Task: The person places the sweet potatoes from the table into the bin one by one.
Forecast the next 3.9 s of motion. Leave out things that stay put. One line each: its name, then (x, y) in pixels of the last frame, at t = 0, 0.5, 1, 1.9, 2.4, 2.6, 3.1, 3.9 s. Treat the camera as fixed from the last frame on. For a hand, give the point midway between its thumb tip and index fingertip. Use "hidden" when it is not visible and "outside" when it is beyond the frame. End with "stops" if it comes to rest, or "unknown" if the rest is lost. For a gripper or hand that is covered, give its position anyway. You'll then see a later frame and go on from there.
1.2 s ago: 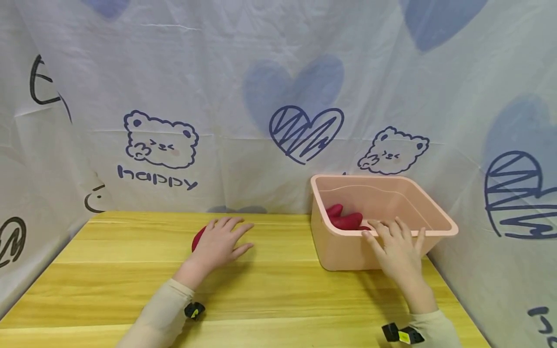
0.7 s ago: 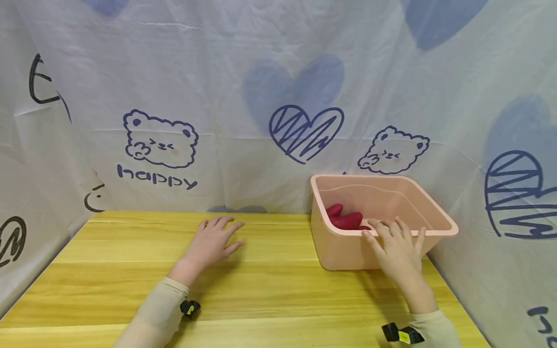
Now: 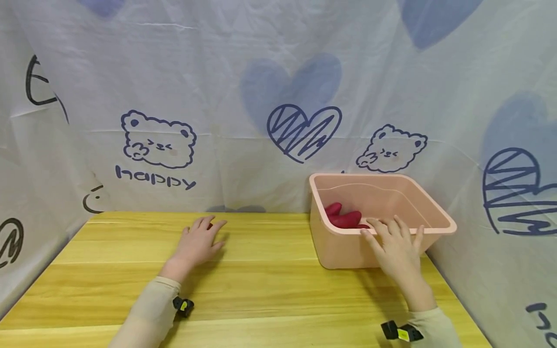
reddish-purple sweet potato: (205, 235) (204, 234) (207, 234) (208, 228) (214, 222) (217, 220) (224, 215) (250, 198)
left hand: (227, 228) (222, 232) (220, 233) (219, 228) (223, 223) (226, 221) (233, 218) (257, 202)

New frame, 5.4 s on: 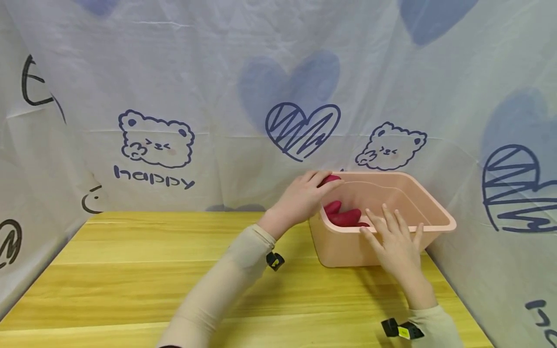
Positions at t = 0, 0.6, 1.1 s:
reddish-purple sweet potato: (326, 183) (346, 182) (355, 185)
left hand: (329, 188) (347, 189) (356, 191)

